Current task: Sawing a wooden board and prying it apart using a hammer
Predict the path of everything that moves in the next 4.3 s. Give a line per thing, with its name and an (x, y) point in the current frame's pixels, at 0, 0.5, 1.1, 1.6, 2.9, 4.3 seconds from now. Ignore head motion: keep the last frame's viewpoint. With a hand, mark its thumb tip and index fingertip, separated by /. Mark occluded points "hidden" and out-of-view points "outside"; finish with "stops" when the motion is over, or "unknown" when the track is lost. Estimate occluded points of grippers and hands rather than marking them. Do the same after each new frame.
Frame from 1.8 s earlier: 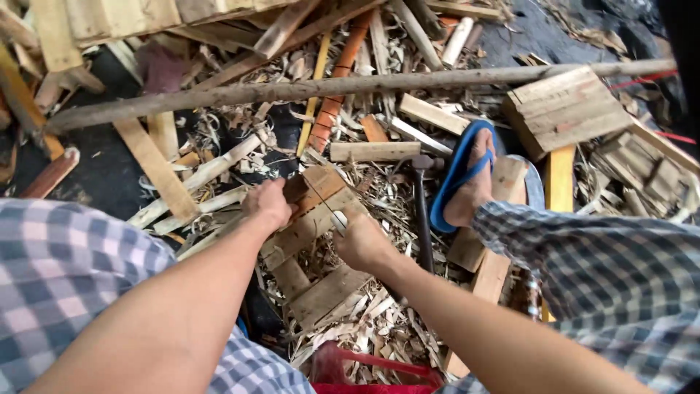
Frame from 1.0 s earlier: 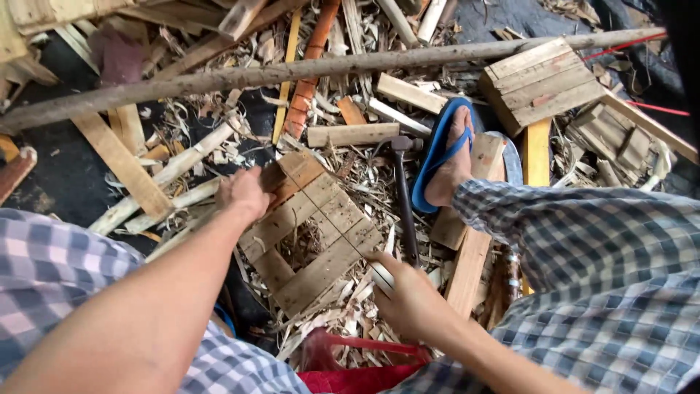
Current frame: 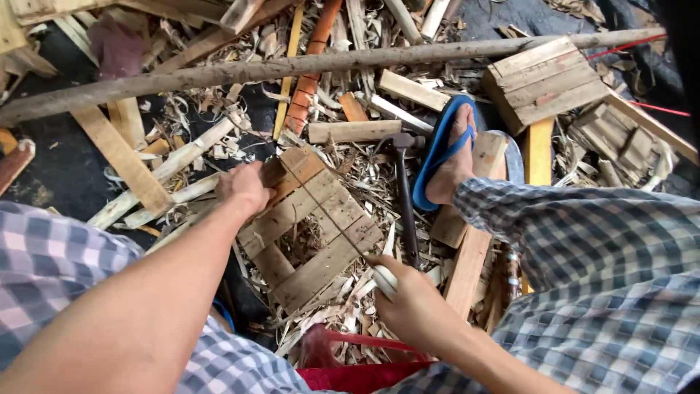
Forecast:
hand saw with white handle: (326, 213) (333, 215) (314, 128) (329, 210) (321, 194) (331, 225)
long wooden board: (206, 216) (215, 215) (224, 212) (222, 214) (219, 223) (208, 227)
left hand: (254, 170)/(264, 166) (269, 180)/(266, 177) (270, 167)/(266, 188) (258, 177)/(261, 180) (268, 175)/(276, 176) (258, 186)/(267, 187)
right hand: (378, 292)/(363, 257) (369, 289)/(362, 261) (357, 226)/(348, 194) (376, 286)/(365, 257) (345, 231)/(331, 208) (382, 289)/(366, 253)

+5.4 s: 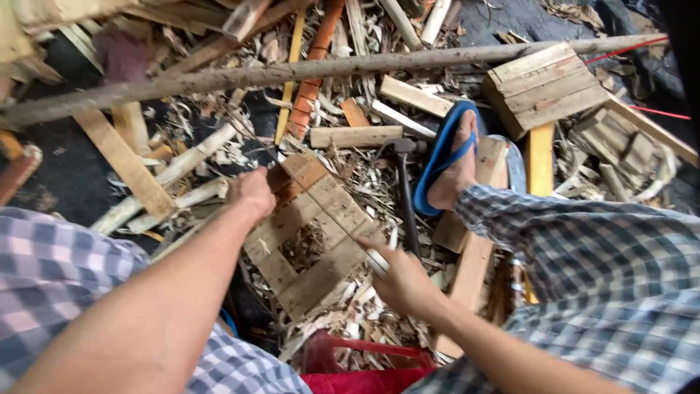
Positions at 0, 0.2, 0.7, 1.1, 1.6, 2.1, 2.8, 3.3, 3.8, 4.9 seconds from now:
hand saw with white handle: (323, 209) (316, 194) (316, 193) (319, 205) (325, 214) (329, 215) (329, 156) (363, 169) (368, 176) (358, 198)
long wooden board: (212, 219) (220, 221) (220, 221) (214, 224) (216, 216) (218, 217) (221, 221) (222, 201) (194, 172) (189, 194)
left hand: (260, 186)/(266, 175) (276, 195)/(274, 182) (270, 183)/(277, 189) (261, 190)/(268, 177) (260, 178)/(269, 173) (255, 198)/(263, 173) (267, 172)/(270, 187) (283, 183)/(285, 152) (279, 147)/(282, 148) (248, 167)/(244, 137)
right hand: (375, 275)/(356, 239) (338, 242)/(328, 216) (337, 241)/(331, 215) (363, 259)/(346, 230) (393, 301)/(370, 258) (390, 294)/(371, 252) (393, 272)/(385, 224) (408, 287)/(397, 251) (410, 304)/(399, 275) (398, 310)/(394, 288)

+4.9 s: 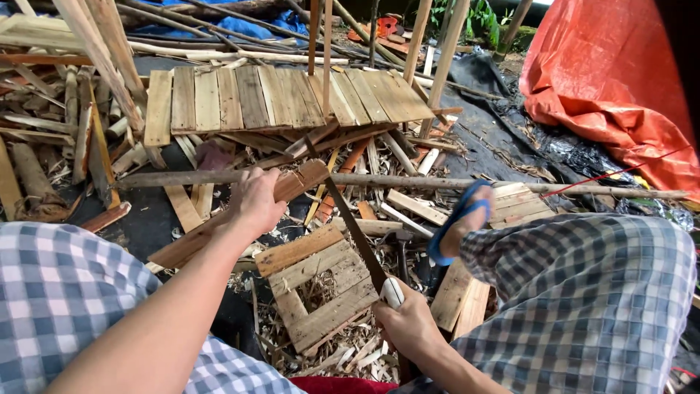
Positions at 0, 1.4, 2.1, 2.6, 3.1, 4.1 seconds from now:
hand saw with white handle: (350, 222) (331, 235) (328, 213) (324, 229) (322, 232) (329, 238)
long wooden board: (232, 219) (240, 284) (240, 257) (239, 254) (236, 259) (264, 250)
left hand: (275, 205)/(276, 185) (283, 267)/(293, 250) (283, 254)/(279, 234) (290, 251)/(278, 230) (287, 251)/(277, 233) (184, 282)/(179, 290)
right hand: (376, 310)/(374, 294) (363, 310)/(360, 295) (353, 285)/(348, 271) (350, 295)/(346, 274) (351, 296)/(344, 273) (350, 303)/(350, 283)

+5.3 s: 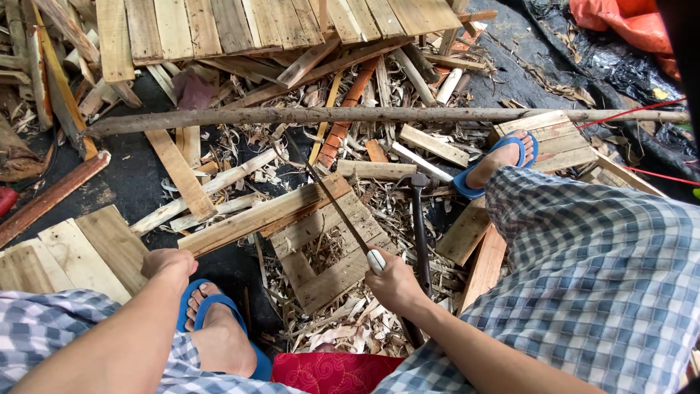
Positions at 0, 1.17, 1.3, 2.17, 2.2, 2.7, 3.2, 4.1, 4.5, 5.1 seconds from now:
hand saw with white handle: (336, 206) (336, 209) (336, 209) (332, 205) (332, 206) (329, 205) (332, 207) (337, 219) (339, 228) (338, 231)
long wooden board: (262, 217) (264, 216) (265, 215) (245, 220) stops
left hand: (188, 265)/(181, 259) (189, 241)/(165, 251) (204, 220)/(205, 216) (293, 198)/(287, 193) (292, 204)/(288, 196) (286, 189)/(289, 204) (286, 217)/(274, 205) (286, 208)/(288, 214) stops
right hand: (373, 271)/(367, 253) (367, 274)/(360, 255) (368, 276)/(359, 256) (368, 272)/(356, 250) (368, 272)/(356, 249) (368, 270)/(358, 247) (371, 272)/(361, 249) (377, 288)/(366, 251) (376, 290)/(365, 256) (375, 294)/(363, 262)

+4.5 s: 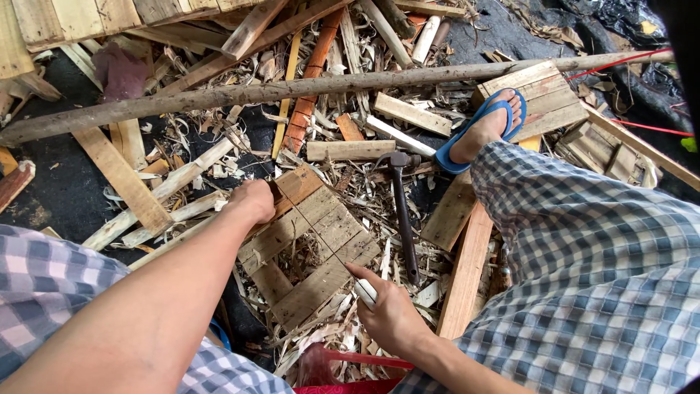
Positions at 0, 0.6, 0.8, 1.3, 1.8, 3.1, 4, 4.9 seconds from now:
hand saw with white handle: (317, 233) (316, 237) (304, 217) (302, 218) (298, 214) (309, 239) (307, 228) (297, 215)
left hand: (257, 209)/(259, 212) (253, 207)/(257, 213) (259, 206)/(261, 213) (263, 202)/(264, 212) (268, 215)/(262, 205) (259, 198)/(258, 203) (264, 213)/(251, 213) (274, 222)/(263, 195)
right hand: (363, 302)/(349, 262) (362, 307)/(346, 269) (345, 277)/(329, 242) (337, 268)/(320, 235) (321, 274)/(311, 243) (348, 319)/(338, 276) (338, 290)/(322, 256) (313, 262)/(308, 233)

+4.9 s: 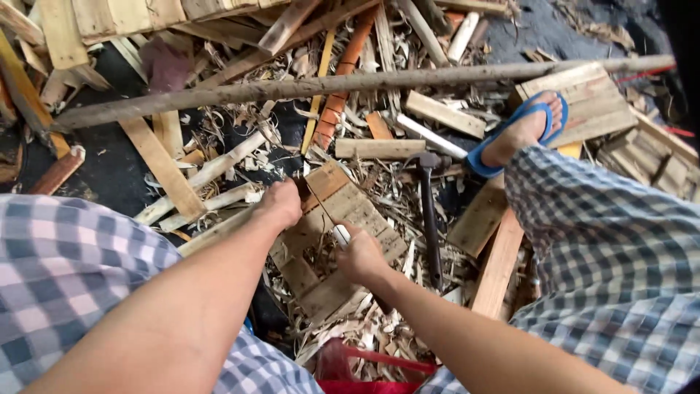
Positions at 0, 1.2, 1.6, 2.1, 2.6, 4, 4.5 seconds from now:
hand saw with white handle: (323, 207) (332, 229) (328, 217) (325, 210) (329, 222) (328, 218) (327, 223)
left hand: (296, 212)/(286, 186) (278, 200)/(279, 182) (297, 217)/(290, 197) (296, 220)/(286, 196) (284, 209)/(286, 190) (283, 196)/(282, 196) (275, 193)/(275, 182)
right hand: (336, 254)/(332, 224) (372, 303)/(357, 257) (352, 275)/(344, 243) (339, 255)/(331, 228) (362, 290)/(350, 247) (370, 271)/(351, 241) (384, 315)/(364, 265)

